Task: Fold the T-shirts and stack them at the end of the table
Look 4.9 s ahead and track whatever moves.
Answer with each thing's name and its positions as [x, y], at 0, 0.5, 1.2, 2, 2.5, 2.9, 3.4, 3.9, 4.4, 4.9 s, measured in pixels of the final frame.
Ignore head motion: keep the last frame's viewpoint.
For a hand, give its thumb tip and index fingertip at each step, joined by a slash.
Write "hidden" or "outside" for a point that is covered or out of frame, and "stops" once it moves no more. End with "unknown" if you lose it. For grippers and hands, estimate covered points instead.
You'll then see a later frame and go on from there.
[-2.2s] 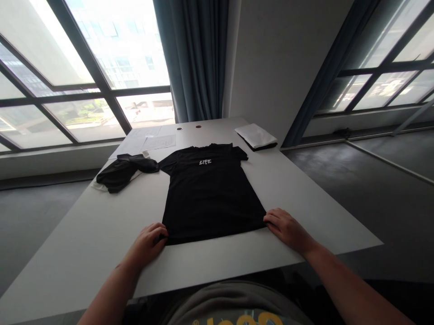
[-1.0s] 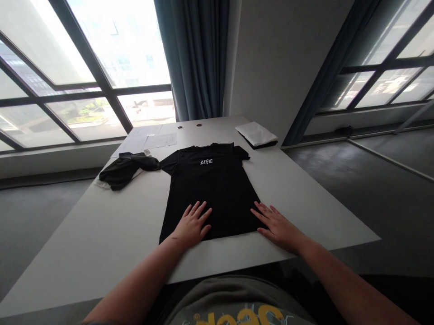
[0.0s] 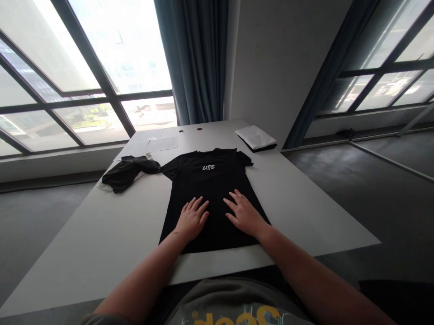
black T-shirt with white LIFE print: [212, 193] [212, 193] [213, 196] [216, 200] [216, 204] [216, 201] [217, 202] [213, 202] stops
left hand: [206, 214]/[209, 203] [207, 231]/[209, 215] [195, 225]/[197, 210] [198, 234]/[200, 218] [216, 187]/[211, 179] [206, 180]/[203, 173] [202, 178]/[198, 172] stops
right hand: [228, 214]/[224, 201] [223, 228]/[218, 211] [231, 226]/[226, 210] [244, 220]/[244, 205] [219, 189]/[223, 178] [225, 180]/[229, 173] [232, 173]/[239, 167] [206, 168]/[209, 163] [204, 160]/[208, 155] [201, 157]/[206, 153]

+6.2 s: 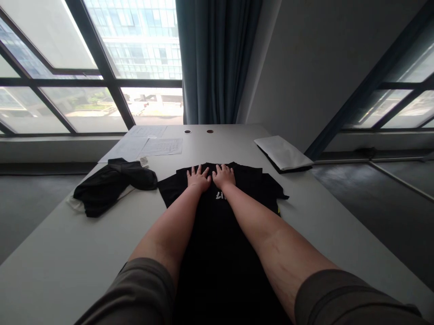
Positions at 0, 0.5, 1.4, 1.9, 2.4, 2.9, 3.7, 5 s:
right hand: [214, 171]/[217, 165] [215, 171]/[218, 166] [213, 172]/[219, 165] [214, 171]/[219, 165] [214, 171]/[219, 165] [216, 172]/[217, 169] [217, 171]/[216, 170] [208, 182]/[204, 181]

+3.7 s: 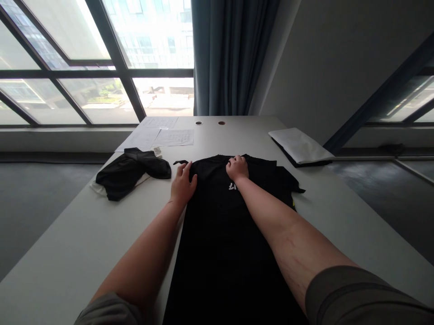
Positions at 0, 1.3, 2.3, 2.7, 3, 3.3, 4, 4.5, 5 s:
black T-shirt with white LIFE print: [232, 226] [235, 226] [231, 226] [230, 226] [231, 226] [232, 226] [242, 229] [239, 226] [237, 221]
left hand: [194, 176]/[191, 162] [189, 194]/[198, 192] [194, 211]/[191, 196] [204, 225]/[200, 205] [202, 242]/[201, 218] [193, 254]/[194, 228] [192, 251]/[198, 230] [230, 189]/[225, 178] [226, 164]/[215, 157]
right hand: [230, 163]/[229, 162] [221, 174]/[218, 172] [198, 167]/[201, 158] unknown

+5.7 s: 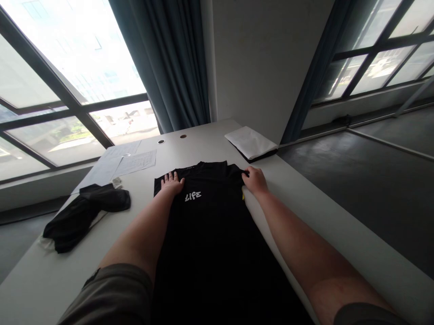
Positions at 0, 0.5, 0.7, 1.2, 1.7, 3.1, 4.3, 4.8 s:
left hand: [184, 178]/[174, 173] [185, 177]/[174, 175] [185, 178]/[175, 176] [184, 181]/[174, 175] [177, 182]/[174, 179] [242, 196]/[236, 186] [247, 287]/[253, 254] [202, 248]/[203, 227]
right hand: [243, 174]/[243, 173] [245, 175]/[239, 166] [244, 176]/[239, 165] [243, 175]/[238, 166] [244, 175]/[238, 166] [246, 173]/[243, 167] [244, 177]/[241, 165] [220, 199]/[209, 185]

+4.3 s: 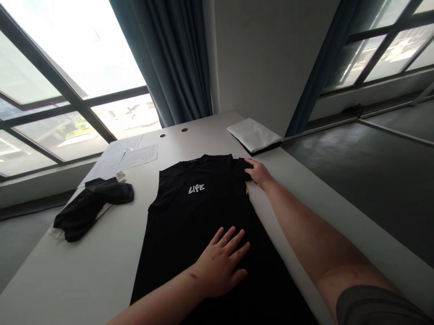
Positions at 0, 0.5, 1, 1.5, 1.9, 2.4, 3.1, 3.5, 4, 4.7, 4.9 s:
left hand: [247, 277]/[254, 247] [204, 239]/[205, 219] stops
right hand: [247, 170]/[244, 159] [222, 192]/[211, 179] [218, 190]/[216, 179] [207, 174]/[217, 164] [206, 165]/[215, 157] [198, 163]/[208, 155] [214, 198]/[220, 184] [212, 183]/[219, 171] [208, 167]/[217, 158] [205, 178]/[210, 166] [208, 205]/[209, 189]

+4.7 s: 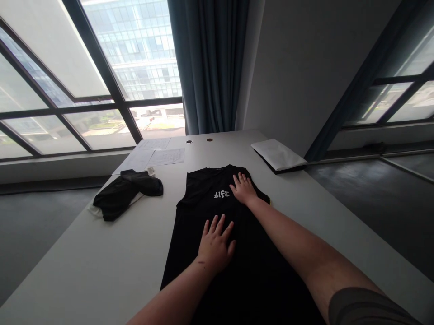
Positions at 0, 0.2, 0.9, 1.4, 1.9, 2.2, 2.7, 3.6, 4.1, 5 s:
black T-shirt with white LIFE print: [226, 230] [226, 231] [227, 237] [226, 237] [224, 237] [226, 235] [226, 233] [227, 241] [226, 246] [226, 246]
right hand: [231, 185]/[235, 175] [233, 210]/[234, 196] [247, 243]/[245, 222] [216, 222]/[218, 206] [207, 228]/[206, 211] [212, 239]/[211, 219] [212, 240]/[210, 219] [232, 261]/[226, 236] [252, 266]/[249, 241] [256, 288]/[246, 258]

